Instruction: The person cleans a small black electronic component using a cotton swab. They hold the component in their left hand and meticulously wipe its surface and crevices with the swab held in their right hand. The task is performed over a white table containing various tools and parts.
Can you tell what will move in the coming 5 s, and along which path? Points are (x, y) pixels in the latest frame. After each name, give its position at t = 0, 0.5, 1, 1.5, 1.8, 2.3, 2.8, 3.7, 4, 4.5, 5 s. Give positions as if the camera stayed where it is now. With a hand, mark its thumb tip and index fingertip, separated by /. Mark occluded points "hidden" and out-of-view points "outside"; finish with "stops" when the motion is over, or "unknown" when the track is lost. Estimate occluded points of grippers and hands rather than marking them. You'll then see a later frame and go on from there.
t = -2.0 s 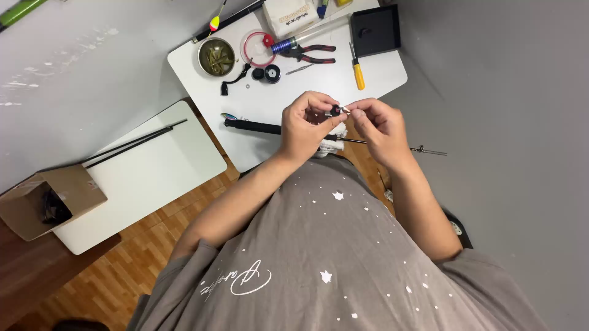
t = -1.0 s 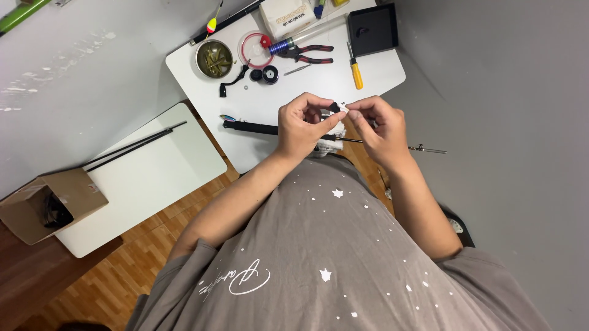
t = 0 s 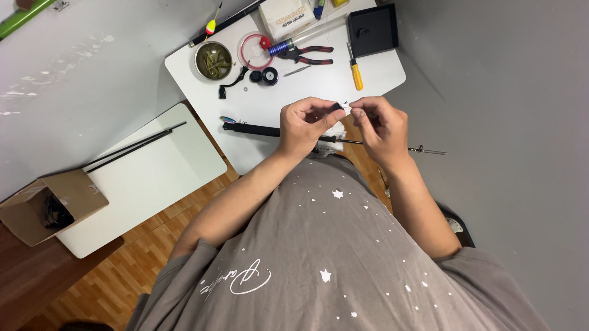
small black round screw cap: (336, 108) (339, 109) (340, 107) (338, 107) (338, 107) (332, 108) (332, 108) (335, 113) (337, 114) (343, 118) (340, 124)
left hand: (340, 114)/(336, 108) (338, 113)/(339, 113) (338, 115)/(339, 104) (341, 117)/(338, 102) (341, 116)/(336, 103) (337, 114)/(326, 107) (339, 115)/(326, 108) (333, 116)/(337, 111) (335, 119)/(339, 112) (341, 123)/(344, 117) (334, 112)/(341, 133)

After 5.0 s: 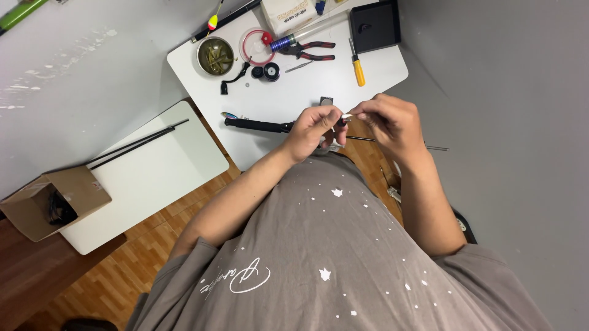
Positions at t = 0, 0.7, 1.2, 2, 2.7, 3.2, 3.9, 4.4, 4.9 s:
small black round screw cap: (341, 122) (342, 120) (345, 111) (339, 106) (340, 108) (344, 113) (348, 121) (339, 109) (337, 108)
cotton swab: (351, 115) (351, 112) (355, 108) (353, 111) (376, 104) (372, 103) (369, 109) (353, 109) (358, 101)
left hand: (335, 110)/(341, 131) (338, 109)/(342, 126) (342, 115)/(348, 105) (341, 115)/(336, 101) (342, 118)/(337, 105) (345, 123)/(342, 110) (343, 126)/(348, 115) (338, 118)/(335, 106) (338, 116)/(334, 105)
right hand: (359, 112)/(359, 109) (363, 110)/(360, 107) (361, 108)/(362, 104) (360, 111)/(359, 108) (382, 99)/(382, 96) (372, 101)/(379, 98) (369, 107)/(375, 102) (355, 115)/(356, 107) (361, 108)/(360, 99)

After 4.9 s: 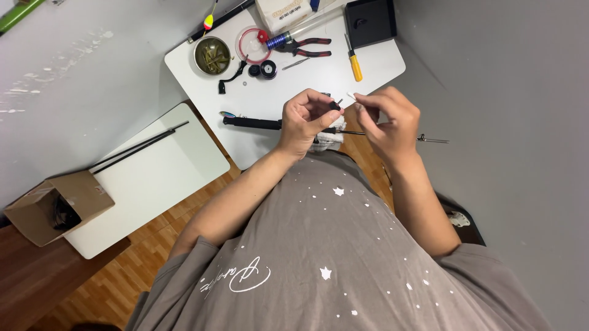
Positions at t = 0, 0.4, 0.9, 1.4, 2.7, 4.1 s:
cotton swab: (354, 98) (353, 110) (352, 106) (351, 105) (350, 113) (349, 105)
right hand: (359, 105)/(357, 95) (356, 112)/(354, 109) (356, 109)/(356, 104) (356, 109)/(353, 103) (352, 116)/(351, 113) (357, 112)/(353, 104)

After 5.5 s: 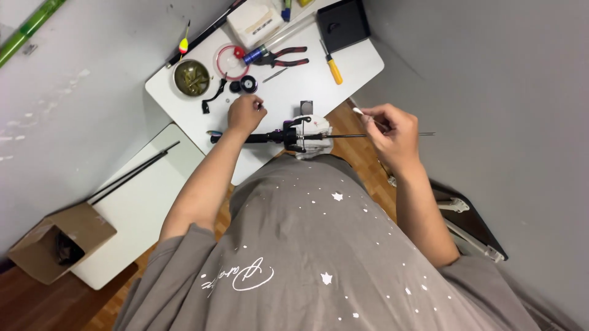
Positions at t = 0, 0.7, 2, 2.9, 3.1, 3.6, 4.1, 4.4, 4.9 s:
cotton swab: (366, 116) (377, 129) (347, 118) (325, 101) (327, 101) (327, 106) (335, 111) (325, 106) (324, 107)
black fishing reel crank handle: (214, 97) (214, 97) (215, 88) (292, 118) (295, 119) (292, 127) (289, 127) (291, 136) (290, 130)
left hand: (264, 111)/(262, 104) (263, 111)/(266, 99) (222, 90)/(216, 82) (302, 112)/(303, 106) (306, 115)/(308, 98) (305, 118)/(310, 110) (299, 112)/(309, 97) (304, 114)/(313, 100) (307, 118)/(309, 102)
right hand: (366, 115)/(364, 113) (375, 126)/(374, 124) (345, 118)/(345, 114) (328, 102)/(327, 100) (330, 102)/(329, 100) (328, 107)/(327, 105) (332, 110)/(334, 107) (328, 109)/(333, 109) (326, 107)/(333, 109)

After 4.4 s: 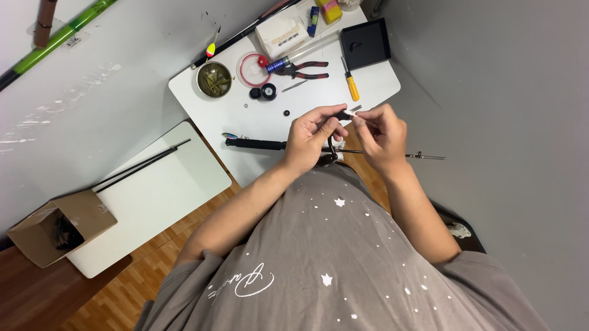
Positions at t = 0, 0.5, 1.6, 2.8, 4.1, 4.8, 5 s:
cotton swab: (355, 115) (354, 115) (357, 116) (357, 119) (360, 128) (355, 126) (354, 124)
black fishing reel crank handle: (330, 137) (331, 131) (327, 136) (329, 146) (325, 133) (317, 128) (316, 128)
left hand: (336, 119)/(345, 107) (338, 124)/(341, 109) (331, 120)/(335, 109) (334, 127)/(349, 124) (330, 120)/(338, 117) (331, 122)/(331, 118) (328, 121)/(330, 117)

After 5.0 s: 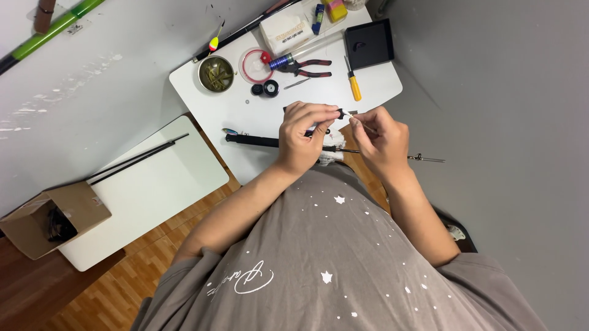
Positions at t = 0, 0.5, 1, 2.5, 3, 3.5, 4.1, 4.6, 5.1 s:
black fishing reel crank handle: (320, 124) (319, 121) (320, 121) (328, 135) (330, 142) (331, 144) (333, 144) (332, 141) (330, 140)
left hand: (332, 118)/(335, 114) (332, 117)/(331, 111) (333, 116)/(334, 110) (332, 116)/(347, 109) (336, 124)/(351, 120) (337, 127)/(352, 124) (336, 128)/(355, 126) (338, 127)/(351, 121) (338, 124)/(351, 118)
right hand: (355, 119)/(360, 123) (366, 115)/(371, 118) (365, 114)/(370, 118) (364, 118)/(369, 118) (362, 122)/(367, 123) (364, 124)/(369, 125) stops

